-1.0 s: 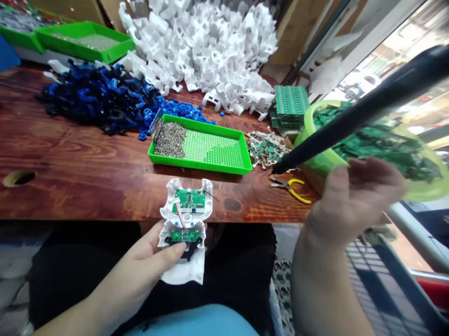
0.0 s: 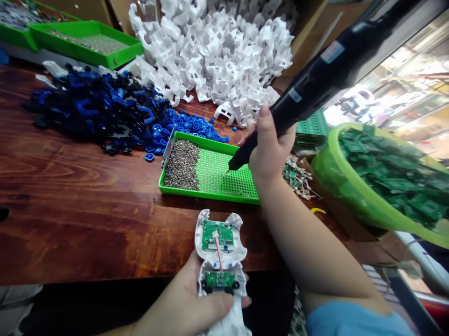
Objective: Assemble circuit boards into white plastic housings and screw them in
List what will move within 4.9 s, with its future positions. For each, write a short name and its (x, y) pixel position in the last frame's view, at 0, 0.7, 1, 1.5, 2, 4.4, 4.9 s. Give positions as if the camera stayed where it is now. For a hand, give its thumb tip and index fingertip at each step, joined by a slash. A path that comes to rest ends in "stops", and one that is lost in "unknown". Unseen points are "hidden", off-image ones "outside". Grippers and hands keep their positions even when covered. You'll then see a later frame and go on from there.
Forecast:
black electric screwdriver: (316, 82) (334, 85) (332, 113) hidden hidden hidden hidden
left hand: (247, 292)/(230, 255) (242, 278)/(228, 251) (238, 274)/(226, 250) (234, 273)/(230, 253) (237, 277)/(225, 250) (236, 277)/(233, 244) (237, 278)/(231, 239)
right hand: (263, 113)/(267, 113) (276, 110)/(276, 113) unknown

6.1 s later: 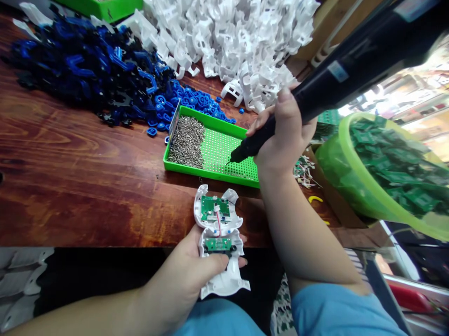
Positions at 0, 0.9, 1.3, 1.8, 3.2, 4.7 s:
black electric screwdriver: (347, 70) hidden hidden hidden hidden (378, 75)
left hand: (238, 250)/(233, 226) (242, 257)/(238, 222) (242, 256)/(238, 227) (238, 257)/(236, 229) (243, 250)/(231, 219) (239, 260)/(236, 230)

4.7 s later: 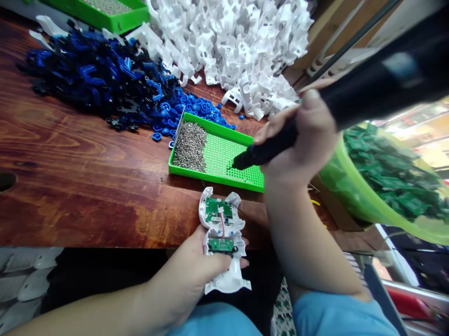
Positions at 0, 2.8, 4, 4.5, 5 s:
black electric screwdriver: (361, 96) hidden (329, 69) hidden hidden
left hand: (241, 261)/(238, 232) (240, 270)/(242, 238) (240, 259)/(235, 234) (238, 266)/(235, 232) (238, 266)/(239, 228)

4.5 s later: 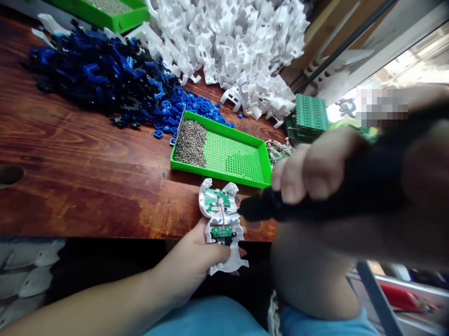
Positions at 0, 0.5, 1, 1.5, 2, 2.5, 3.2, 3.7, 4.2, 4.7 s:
white plastic housing with wired circuit boards: (222, 224) (220, 222) (220, 222) (225, 232) (243, 298) outside (253, 327) (253, 330) (256, 335) (248, 313)
black electric screwdriver: hidden hidden hidden (435, 266) outside stops
left hand: (237, 253)/(234, 224) (236, 253)/(237, 220) (244, 242)/(242, 207) (236, 270)/(236, 226) (261, 329)/(246, 279) outside/(244, 275) outside/(254, 294) outside/(260, 308) outside/(261, 330) outside/(247, 285)

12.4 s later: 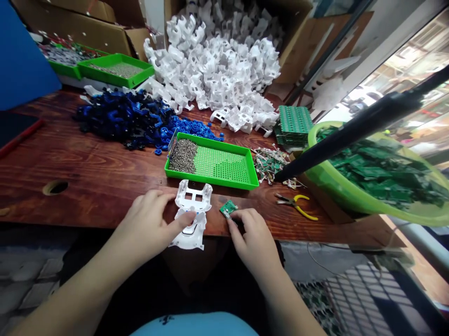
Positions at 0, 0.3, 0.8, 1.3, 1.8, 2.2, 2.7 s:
white plastic housing: (191, 214) (200, 216) (201, 215) (197, 231) (192, 248) (185, 256) (187, 269)
green circuit board: (228, 209) (228, 206) (205, 193) (201, 210) (194, 221) (188, 229) (192, 242)
left hand: (189, 212)/(175, 197) (200, 216)/(186, 192) (196, 214)/(185, 187) (202, 237)/(190, 203) (203, 251)/(185, 212) (187, 245)/(183, 218) (187, 242)/(191, 231)
right hand: (233, 222)/(232, 220) (233, 222)/(229, 215) (212, 207)/(208, 206) (211, 225)/(206, 220) (203, 237)/(199, 234) (196, 244)/(192, 239) (209, 248)/(216, 225)

